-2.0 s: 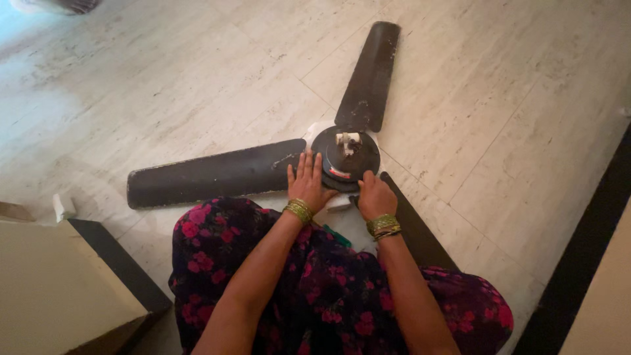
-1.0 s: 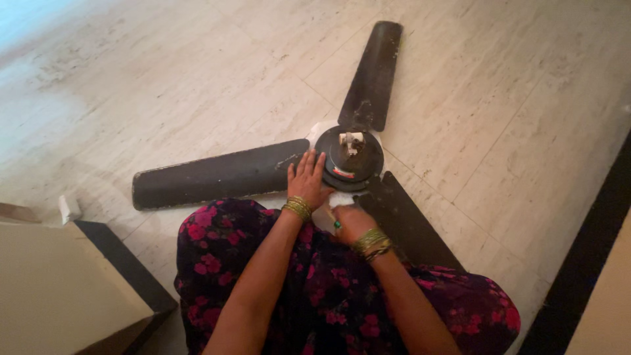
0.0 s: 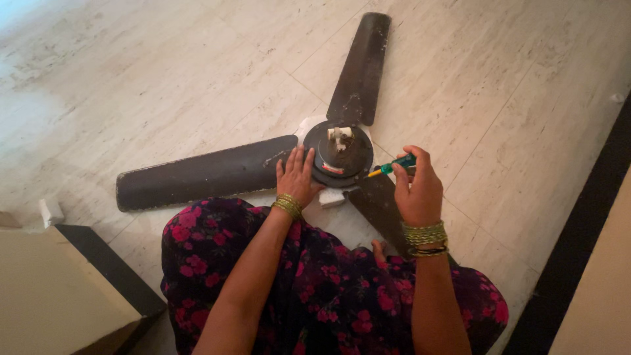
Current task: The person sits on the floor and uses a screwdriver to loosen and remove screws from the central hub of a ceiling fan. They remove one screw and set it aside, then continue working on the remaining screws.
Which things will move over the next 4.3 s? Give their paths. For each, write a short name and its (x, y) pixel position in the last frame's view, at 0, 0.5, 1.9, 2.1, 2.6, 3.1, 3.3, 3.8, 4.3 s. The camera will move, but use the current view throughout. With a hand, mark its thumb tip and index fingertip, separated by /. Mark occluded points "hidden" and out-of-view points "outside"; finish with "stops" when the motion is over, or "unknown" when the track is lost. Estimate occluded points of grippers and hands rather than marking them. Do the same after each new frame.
right hand: (397, 163)/(407, 147) (389, 163)/(402, 149) (392, 168)/(406, 150) (390, 167)/(405, 149) (384, 165)/(399, 148) (379, 162)/(403, 143) stops

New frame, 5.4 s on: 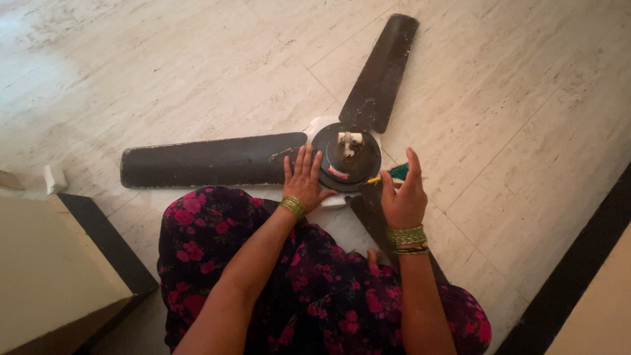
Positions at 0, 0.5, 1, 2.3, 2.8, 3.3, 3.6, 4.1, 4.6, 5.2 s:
green-handled screwdriver with yellow shaft: (388, 176) (379, 176) (381, 176) (378, 173) (375, 174) (378, 176) (382, 175) (377, 175) (387, 174) (374, 174)
right hand: (384, 171)/(411, 150) (385, 168)/(389, 157) (393, 169)/(392, 156) (396, 171)/(394, 152) (393, 172)/(389, 158) (390, 178)/(392, 154) (392, 169)/(404, 150) (386, 171)/(394, 158) (401, 171)/(407, 155) (381, 172)/(388, 154)

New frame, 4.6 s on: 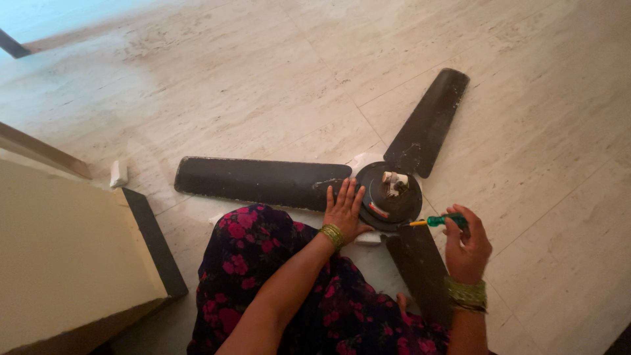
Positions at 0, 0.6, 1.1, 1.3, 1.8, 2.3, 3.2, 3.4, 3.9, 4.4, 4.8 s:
green-handled screwdriver with yellow shaft: (434, 221) (422, 219) (424, 219) (422, 219) (426, 220) (426, 218) (466, 221) (459, 220) (459, 219) (456, 219) (455, 223)
right hand: (448, 219)/(457, 205) (430, 218)/(439, 202) (433, 220)/(440, 203) (425, 217)/(437, 203) (431, 218)/(446, 200) (426, 214)/(441, 199) (476, 221)/(499, 210) (468, 220)/(489, 206) (466, 214)/(492, 205) (463, 223)/(480, 206) (464, 227)/(475, 213)

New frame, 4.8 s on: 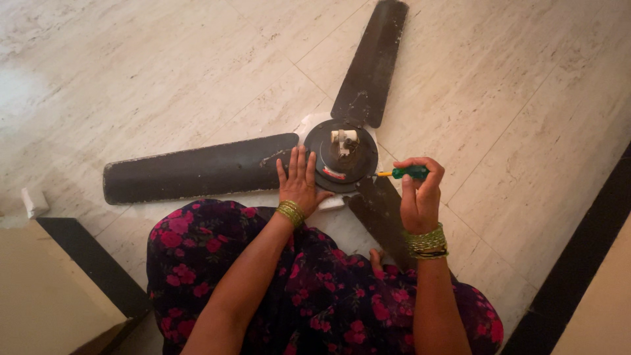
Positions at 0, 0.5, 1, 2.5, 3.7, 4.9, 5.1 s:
right hand: (407, 176)/(416, 159) (405, 176)/(411, 160) (411, 168)/(426, 152) (411, 165)/(417, 144) (406, 166)/(403, 146) (402, 164)/(417, 142) (401, 163)/(411, 143)

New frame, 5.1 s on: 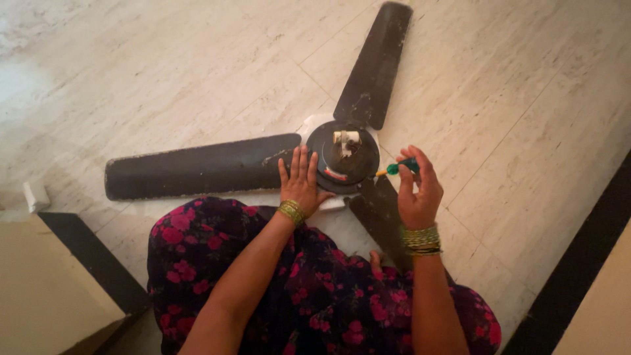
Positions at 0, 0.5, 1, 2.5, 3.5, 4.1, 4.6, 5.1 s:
green-handled screwdriver with yellow shaft: (394, 169) (387, 173) (388, 176) (395, 180) (393, 187) (434, 170) (407, 176) (412, 174)
left hand: (334, 196)/(312, 153) (330, 200)/(309, 157) (293, 157)/(273, 117) (327, 202)/(322, 163) (358, 206)/(362, 209) (327, 170)/(318, 134) (324, 191)/(320, 151) (324, 192)/(322, 151)
right hand: (403, 165)/(413, 146) (398, 167)/(405, 152) (401, 174)/(407, 154) (408, 172)/(416, 161) (431, 172)/(437, 161) (452, 173)/(479, 156) (416, 175)/(432, 158) (420, 169)/(446, 158)

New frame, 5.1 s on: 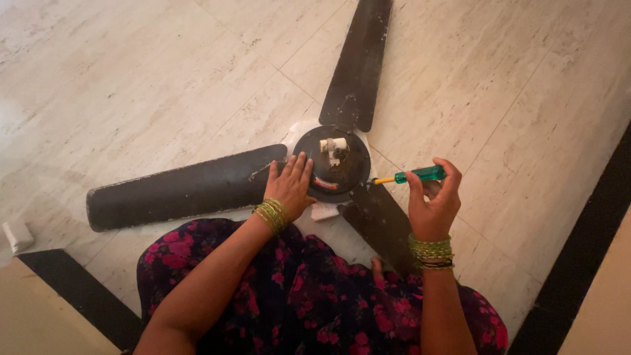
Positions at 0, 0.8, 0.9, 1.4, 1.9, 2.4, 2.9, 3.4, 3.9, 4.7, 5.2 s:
green-handled screwdriver with yellow shaft: (402, 177) (405, 175) (404, 175) (381, 179) (381, 178) (382, 177) (389, 177) (385, 177) (390, 177) stops
right hand: (410, 172)/(435, 158) (413, 166)/(439, 154) (411, 167)/(438, 154) (389, 177)/(387, 159) (391, 177)/(387, 162) (399, 178)/(391, 161) (402, 173)/(405, 152) (395, 177)/(397, 155) (392, 169)/(407, 159) (390, 169)/(406, 156) (400, 180)/(401, 154)

